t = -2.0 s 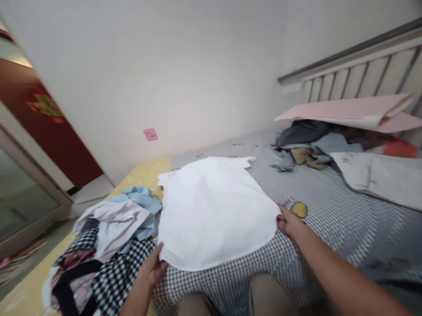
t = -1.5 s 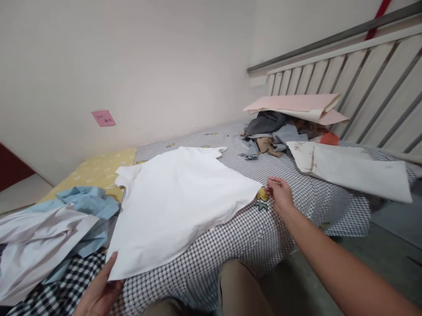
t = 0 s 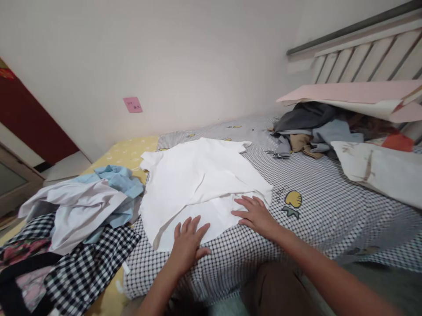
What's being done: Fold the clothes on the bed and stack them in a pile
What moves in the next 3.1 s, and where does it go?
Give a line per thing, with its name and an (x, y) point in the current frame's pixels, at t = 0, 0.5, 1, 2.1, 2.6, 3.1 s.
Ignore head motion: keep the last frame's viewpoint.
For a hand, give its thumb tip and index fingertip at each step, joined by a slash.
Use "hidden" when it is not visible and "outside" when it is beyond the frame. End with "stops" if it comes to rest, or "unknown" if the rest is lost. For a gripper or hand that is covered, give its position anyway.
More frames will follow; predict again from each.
white short-sleeved shirt: (199, 183) (201, 193) (199, 210) hidden (203, 200) (207, 202)
left hand: (207, 249)/(206, 226) (192, 251)/(199, 251) (158, 281)/(157, 262) unknown
right hand: (240, 221)/(233, 214) (240, 226)/(242, 236) (276, 226)/(272, 208) unknown

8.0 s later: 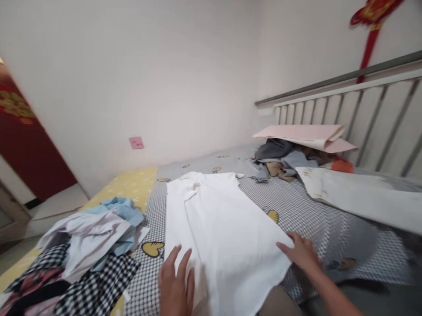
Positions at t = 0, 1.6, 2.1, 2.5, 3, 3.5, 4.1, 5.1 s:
white short-sleeved shirt: (218, 235) (192, 221) (199, 233) (202, 239) (203, 241) (205, 241) (207, 240) (206, 236)
right hand: (281, 240)/(286, 238) (187, 191)/(188, 181) (224, 238)/(215, 230) (256, 273)/(254, 280) (264, 256)/(269, 269) (253, 258)/(262, 273) (271, 276)/(264, 269) (230, 238)/(230, 242)

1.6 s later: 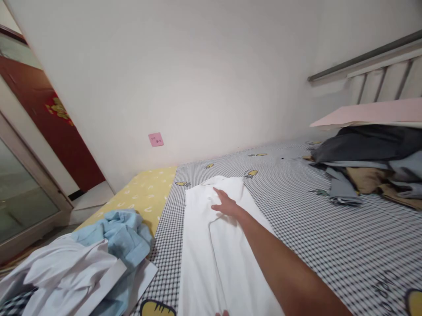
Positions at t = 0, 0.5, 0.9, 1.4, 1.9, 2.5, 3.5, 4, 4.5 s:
white short-sleeved shirt: (221, 255) (238, 301) outside outside outside outside outside (237, 258) (235, 310)
right hand: (213, 206)/(214, 189) outside/(269, 301) outside outside outside outside outside (297, 268)/(294, 258) outside

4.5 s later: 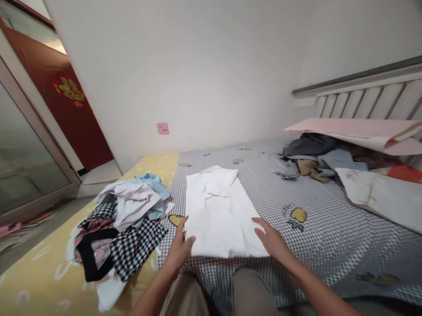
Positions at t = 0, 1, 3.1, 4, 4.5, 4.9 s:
white short-sleeved shirt: (218, 215) (226, 264) (217, 219) (212, 218) (216, 216) (220, 216)
left hand: (196, 237)/(186, 219) (193, 296)/(186, 280) (229, 217)/(229, 206) (228, 219)/(229, 208) (218, 182)/(220, 185) (223, 193)/(225, 197)
right hand: (258, 229)/(253, 220) (273, 294)/(273, 290) (245, 176)/(245, 177) (229, 192)/(226, 193) (229, 187)/(227, 192) (227, 187)/(231, 187)

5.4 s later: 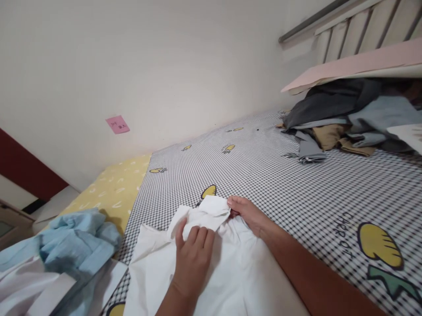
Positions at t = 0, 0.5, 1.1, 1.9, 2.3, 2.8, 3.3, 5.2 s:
white short-sleeved shirt: (216, 268) (211, 273) (207, 276) (215, 280) (214, 283) (214, 267) (218, 286) outside
left hand: (207, 233)/(213, 235) (191, 223)/(194, 224) (190, 222)/(190, 226) (190, 256)/(191, 242) (167, 256)/(170, 252) (160, 217)/(159, 204) (186, 246)/(188, 228) unknown
right hand: (225, 202)/(227, 207) (229, 208)/(218, 196) (222, 213)/(220, 223) (233, 225)/(223, 187) (223, 226)/(219, 224) (233, 196)/(232, 180) (219, 231)/(211, 217) unknown

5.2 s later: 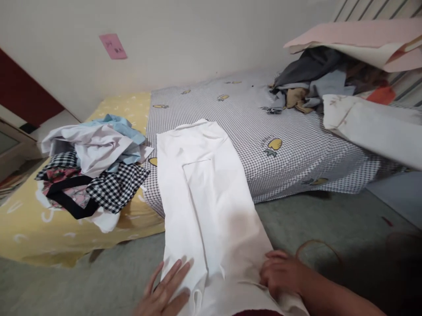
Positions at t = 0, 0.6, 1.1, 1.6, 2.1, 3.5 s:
white short-sleeved shirt: (208, 211) (204, 194) (205, 190) (202, 188) (204, 192) (197, 154)
left hand: (176, 297)/(194, 288) (176, 224)/(181, 224) (175, 213)/(175, 208) (144, 240)/(157, 237) (163, 245)/(161, 262) (160, 126)/(162, 133)

